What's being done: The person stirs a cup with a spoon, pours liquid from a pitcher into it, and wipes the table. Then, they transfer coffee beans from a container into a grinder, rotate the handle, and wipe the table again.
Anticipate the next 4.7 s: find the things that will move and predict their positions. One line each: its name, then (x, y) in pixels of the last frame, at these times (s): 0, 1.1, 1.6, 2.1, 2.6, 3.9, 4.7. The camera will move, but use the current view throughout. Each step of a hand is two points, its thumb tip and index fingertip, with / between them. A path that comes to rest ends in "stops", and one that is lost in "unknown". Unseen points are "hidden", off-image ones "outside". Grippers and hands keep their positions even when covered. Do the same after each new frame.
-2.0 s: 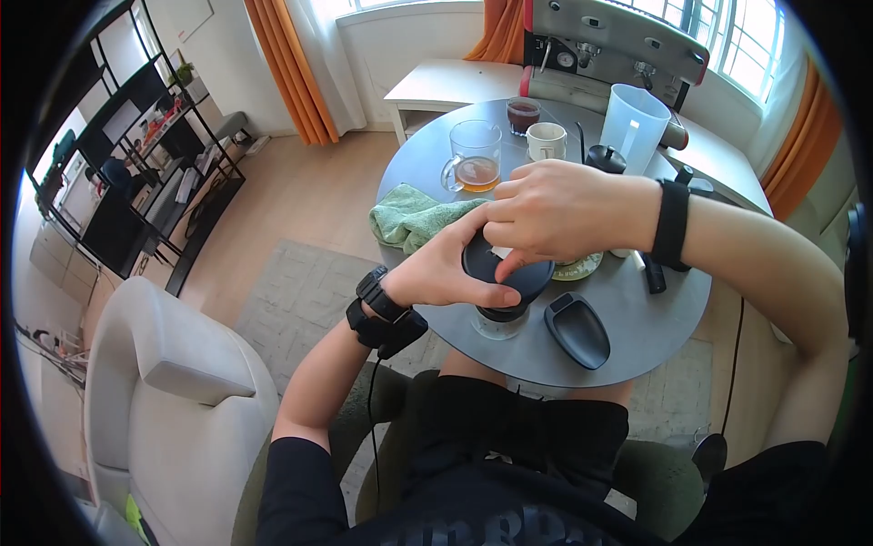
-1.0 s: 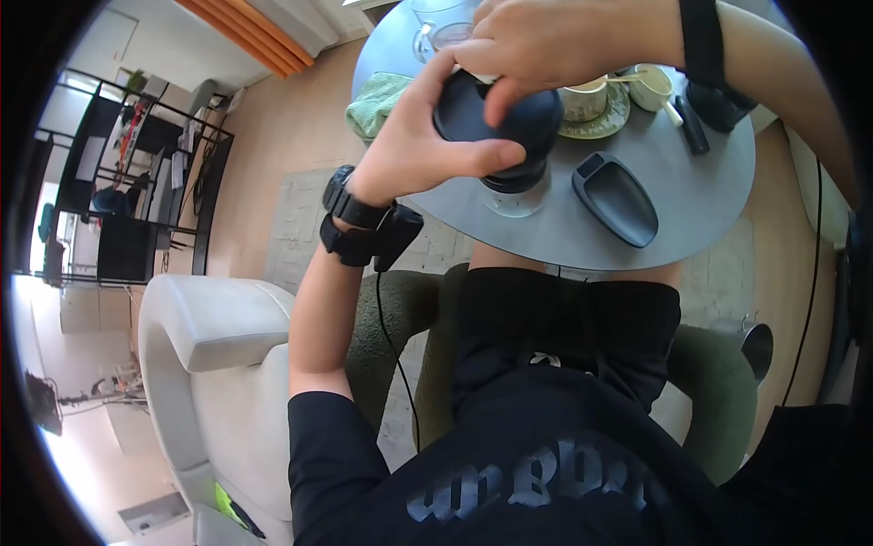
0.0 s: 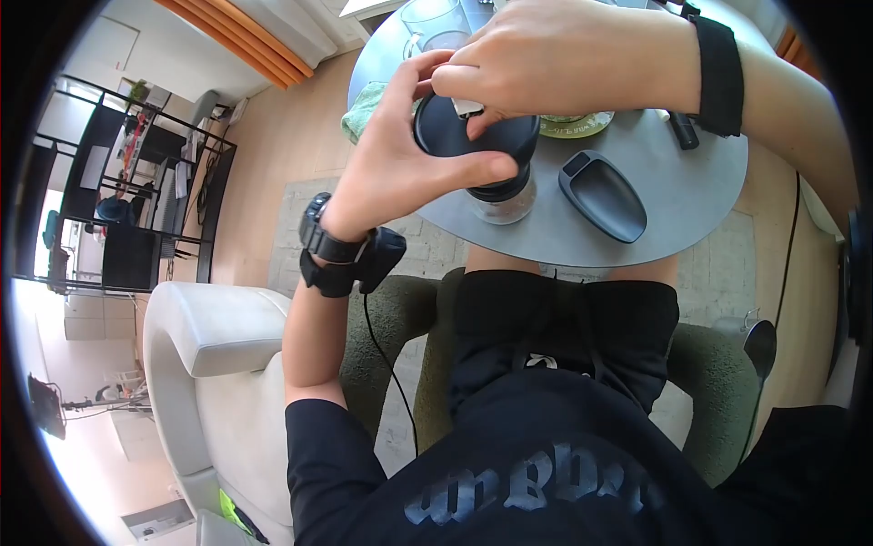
left hand: (501, 168)/(458, 53) (486, 179)/(475, 69) (493, 175)/(474, 59) (477, 176)/(476, 68) (478, 179)/(455, 79) (494, 181)/(479, 70) (499, 178)/(471, 74)
right hand: (499, 118)/(497, 76) (477, 126)/(456, 83) (503, 127)/(466, 107) (507, 134)/(487, 84) (480, 120)/(474, 74) (538, 128)/(481, 107) (506, 112)/(472, 86)

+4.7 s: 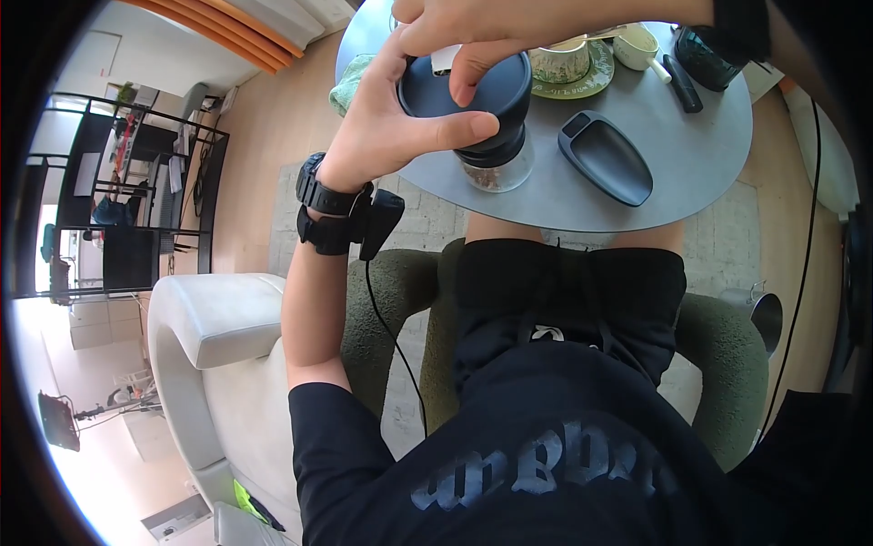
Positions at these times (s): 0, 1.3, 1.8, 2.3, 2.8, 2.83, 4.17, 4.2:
black manual coffee grinder top: (469, 96) (476, 104) (482, 114) (476, 109) stops
left hand: (491, 134)/(455, 30) (523, 152)/(460, 5) (489, 118)/(432, 28) (500, 156)/(452, 26) (479, 162)/(473, 45) (475, 162)/(471, 45) (480, 143)/(447, 28) (474, 143)/(444, 32)
right hand: (493, 62)/(455, 39) (528, 66)/(474, 50) (511, 82)/(486, 44) (478, 94)/(478, 43) (474, 60)/(440, 47) (469, 63)/(433, 47) (491, 77)/(445, 50) (492, 77)/(449, 50)

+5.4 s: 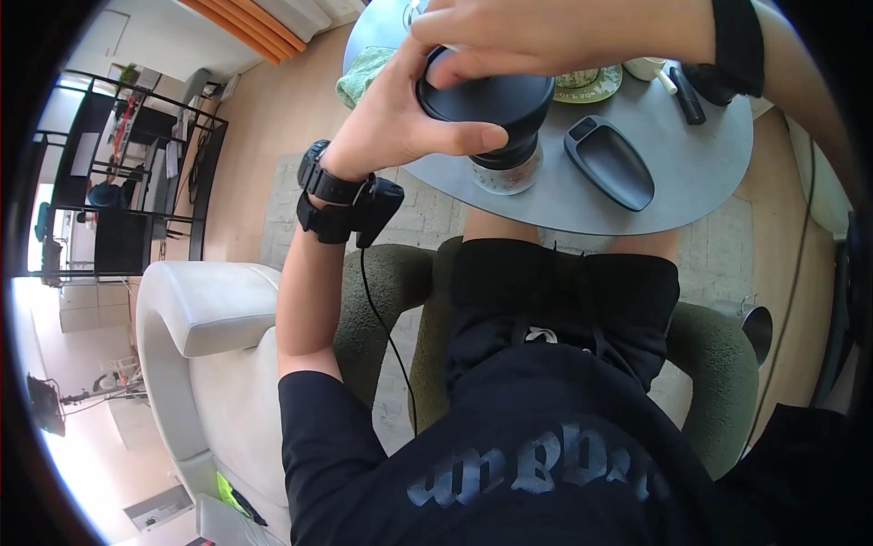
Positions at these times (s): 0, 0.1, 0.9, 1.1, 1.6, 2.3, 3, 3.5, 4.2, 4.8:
black manual coffee grinder top: (488, 101) (486, 101) (484, 104) (485, 102) (492, 90) (502, 97) (501, 89) (464, 56) (418, 51) (449, 60)
glass grinder jar: (506, 175) (505, 174) (509, 171) (507, 174) (507, 165) (517, 170) (532, 171) (546, 155) (530, 160) (562, 176)
left hand: (492, 142)/(471, 34) (491, 143)/(471, 32) (500, 139)/(470, 30) (505, 137)/(450, 23) (496, 130)/(487, 23) (500, 143)/(508, 35) (535, 170)/(522, 91) (524, 126)/(521, 70) (524, 116)/(492, 47) (515, 231)/(507, 73)
right hand: (470, 69)/(469, 32) (481, 74)/(481, 27) (537, 72)/(498, 59) (534, 76)/(485, 62) (511, 71)/(473, 34) (493, 82)/(457, 39) (620, 122)/(638, 132) (696, 178)/(675, 168) (591, 111)/(542, 92) (599, 113)/(521, 94)

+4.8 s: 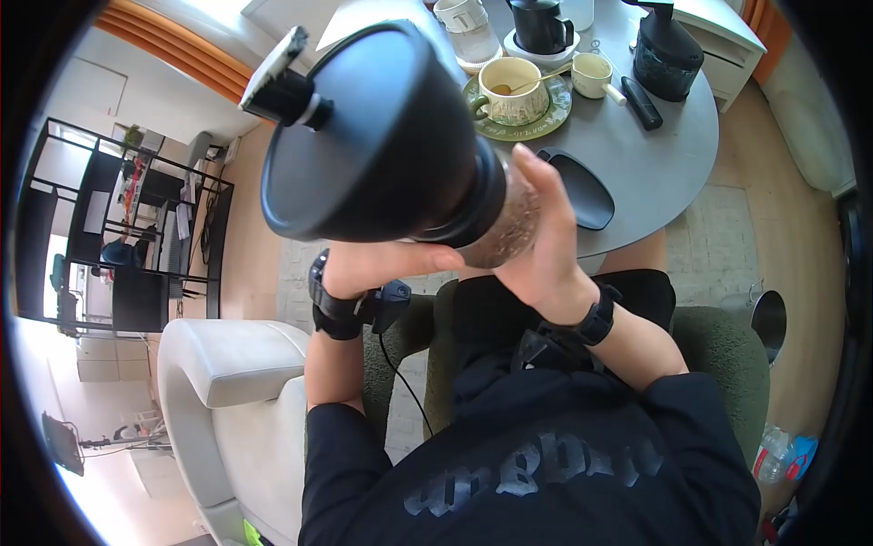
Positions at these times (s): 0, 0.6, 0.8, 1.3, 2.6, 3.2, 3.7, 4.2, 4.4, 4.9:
black manual coffee grinder top: (379, 143) (379, 121) (364, 119) (378, 116) (233, 184) (238, 182) (244, 178) (247, 168) (248, 168) (250, 158)
glass grinder jar: (501, 216) (479, 208) (464, 209) (471, 210) (500, 5) (567, 21) (569, 14) (546, 104) outside outside
left hand: (451, 272)/(433, 140) (430, 191)/(405, 104) (408, 181)/(390, 97) (413, 203)/(413, 134) (188, 180)/(203, 143) (235, 176)/(239, 122) (239, 170)/(242, 122) (243, 149)/(255, 115) (251, 149)/(255, 111) (250, 147)/(263, 114)
right hand: (524, 152)/(455, 151) (511, 143)/(442, 146) (500, 143)/(430, 150) (508, 140)/(428, 151) outside/(489, 7) outside/(551, 12) outside/(570, 3) (590, 58)/(521, 78) outside outside

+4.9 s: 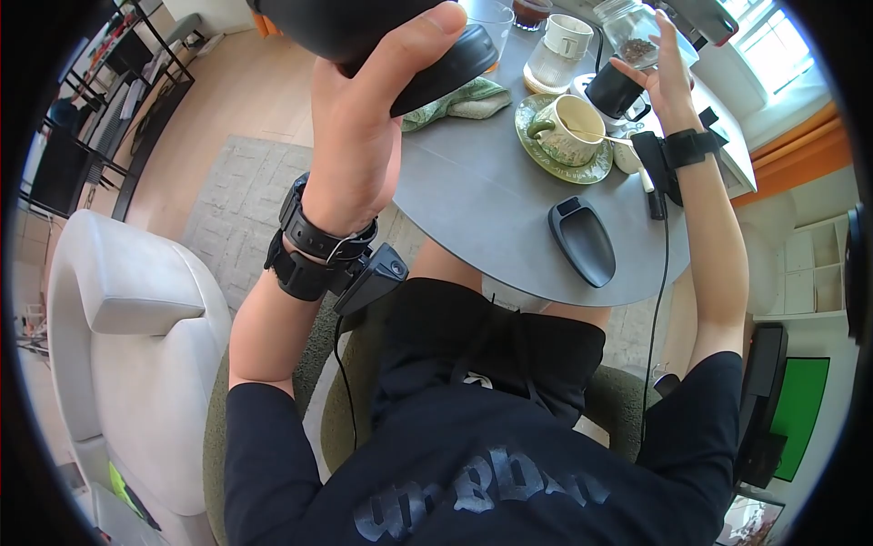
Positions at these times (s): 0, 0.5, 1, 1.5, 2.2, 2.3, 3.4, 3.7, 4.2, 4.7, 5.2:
black manual coffee grinder top: (371, 30) (365, 26) (359, 27) (364, 28) (373, 34) (378, 35) (536, 96) (551, 103) (512, 98) (525, 109) (578, 115)
glass grinder jar: (633, 30) (625, 28) (621, 31) (620, 27) (621, 30) (628, 29) (555, 234) (552, 235) (579, 227) (557, 240) (566, 252)
left hand: (414, 16)/outside outside outside outside (457, 5)/outside (454, 7)/outside (597, 189)/(576, 118) (588, 178)/(570, 119) (596, 152)/(574, 121) (594, 169)/(582, 133) (599, 235)/(579, 124)
right hand: (654, 15)/(648, 23) (654, 6)/(645, 9) (627, 5)/(634, 15) (621, 7)/(643, 21) (632, 5)/(642, 15) (647, 8)/(647, 18) (617, 206)/(559, 165) (630, 198)/(534, 169) (541, 253)/(634, 196) (627, 194)/(533, 172) (640, 209)/(570, 174)

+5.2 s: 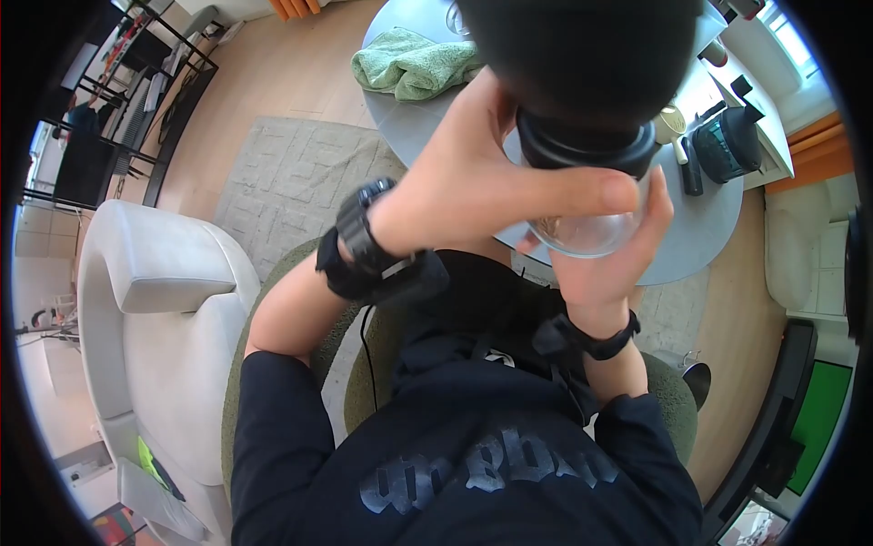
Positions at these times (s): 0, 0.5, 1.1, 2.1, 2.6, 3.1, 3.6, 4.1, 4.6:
black manual coffee grinder top: (580, 61) (605, 71) (545, 73) (487, 56) (492, 53) (493, 53) (487, 53) stops
glass grinder jar: (584, 221) (579, 216) (569, 242) (497, 141) stops
black-handled knife: (689, 162) (689, 162) (689, 162) (689, 162) (689, 162) (689, 162) (689, 162) (690, 160) (740, 164)
left hand: (611, 197)/(587, 75) (586, 201)/(574, 83) (603, 203)/(594, 125) (531, 118)/(508, 88) (530, 120)/(507, 85) (529, 121)/(504, 82) (527, 120)/(503, 83) (529, 122)/(509, 87) (527, 119)/(506, 90)
right hand: (666, 175)/(586, 134) (656, 169)/(559, 133) (653, 204)/(577, 162) (632, 259)/(619, 250) (670, 287)/(652, 280) (716, 259)/(719, 233) (735, 224)/(733, 209) (686, 165)/(703, 163) (736, 191)/(738, 176)

